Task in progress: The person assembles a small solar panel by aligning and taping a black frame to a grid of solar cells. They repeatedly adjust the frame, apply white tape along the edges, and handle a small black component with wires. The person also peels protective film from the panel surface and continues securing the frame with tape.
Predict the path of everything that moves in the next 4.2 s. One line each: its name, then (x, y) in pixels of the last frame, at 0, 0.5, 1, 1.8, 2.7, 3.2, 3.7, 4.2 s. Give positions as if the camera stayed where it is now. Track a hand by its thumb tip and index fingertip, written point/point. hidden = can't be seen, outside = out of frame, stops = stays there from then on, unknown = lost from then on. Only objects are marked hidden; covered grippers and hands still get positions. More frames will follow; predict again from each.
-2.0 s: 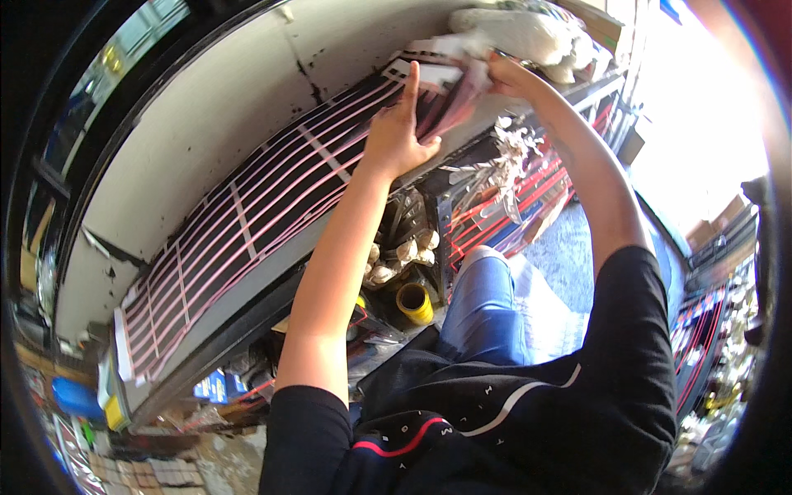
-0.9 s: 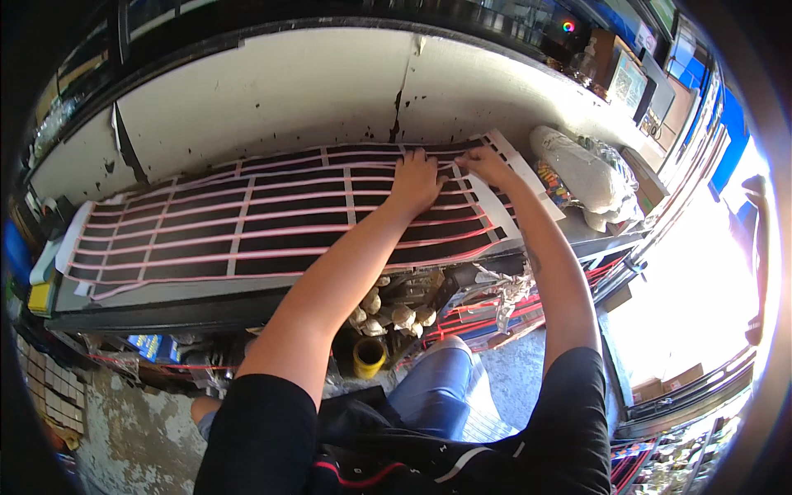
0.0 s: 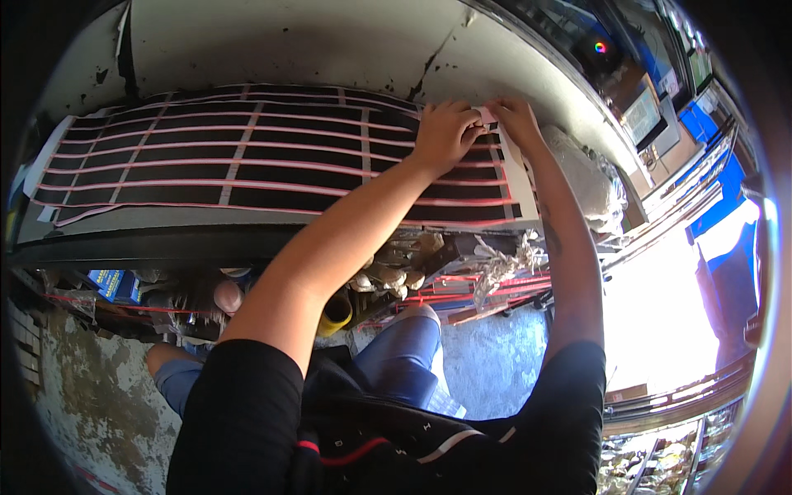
black sheet with pink stripes: (301, 161) (301, 160) (293, 150) (296, 159) (278, 174) (282, 171) (281, 160) (281, 163)
left hand: (477, 127)/(474, 121) (470, 143)/(474, 129) (404, 124)/(433, 95) (461, 156)/(469, 148) (451, 103)/(449, 103) (280, 132)/(277, 106) (273, 128)/(275, 102) (281, 128)/(277, 91)
right hand: (484, 103)/(487, 104) (477, 154)/(482, 146) (472, 185)/(469, 170) (483, 164)/(485, 154) (488, 162)/(487, 159) (491, 153)/(484, 149) (565, 232)/(567, 224) (555, 269)/(558, 263)

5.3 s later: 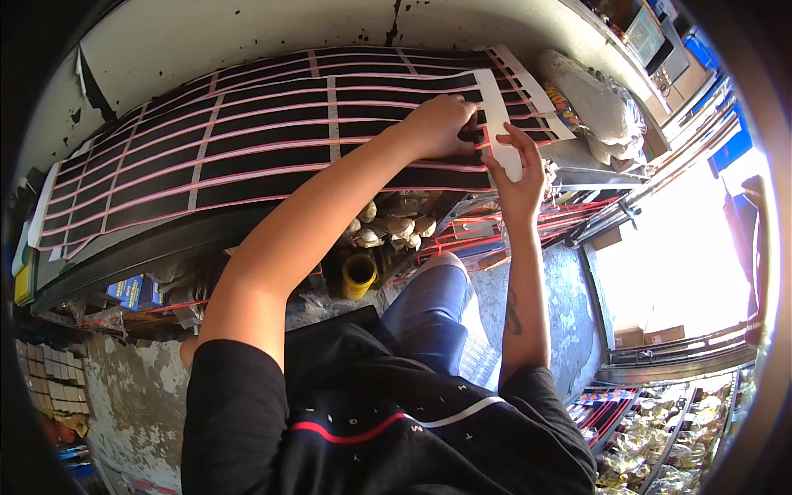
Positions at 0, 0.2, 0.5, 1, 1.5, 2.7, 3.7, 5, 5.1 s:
black sheet with pink stripes: (272, 141) (272, 139) (272, 137) (270, 137) (268, 142) (273, 136) (283, 129) (255, 144) (258, 144)
left hand: (471, 150)/(468, 125) (476, 143)/(476, 117) (471, 138)/(475, 122) (473, 104)/(459, 95) (323, 100)/(299, 62) (294, 104)/(285, 65) (481, 172)/(490, 170) (311, 73)/(311, 56) (300, 87)/(296, 80)
right hand: (485, 158)/(507, 126) (489, 157)/(512, 132) (491, 157)/(507, 134) (488, 160)/(496, 136) (492, 143)/(495, 140) (535, 179)/(540, 169) (474, 182)/(487, 170) (531, 179)/(535, 167) (541, 159)/(548, 142)

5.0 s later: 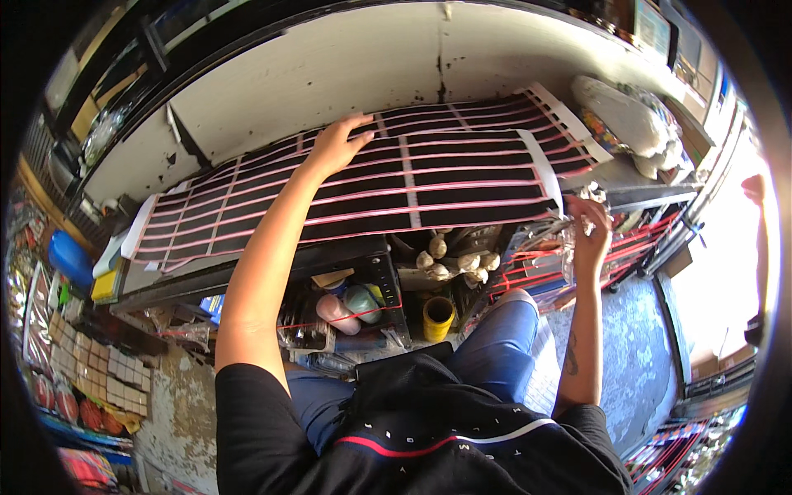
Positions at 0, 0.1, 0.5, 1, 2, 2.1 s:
left hand: (380, 135)/(378, 120) (373, 146)/(369, 140) (410, 149)/(385, 141) (401, 139)/(390, 137) (412, 153)/(380, 124) (412, 152)/(379, 122)
right hand: (576, 205)/(577, 193) (579, 184)/(581, 167) (416, 130)/(415, 127) (404, 130)/(412, 131) (416, 129)/(405, 123) (413, 124)/(404, 117)

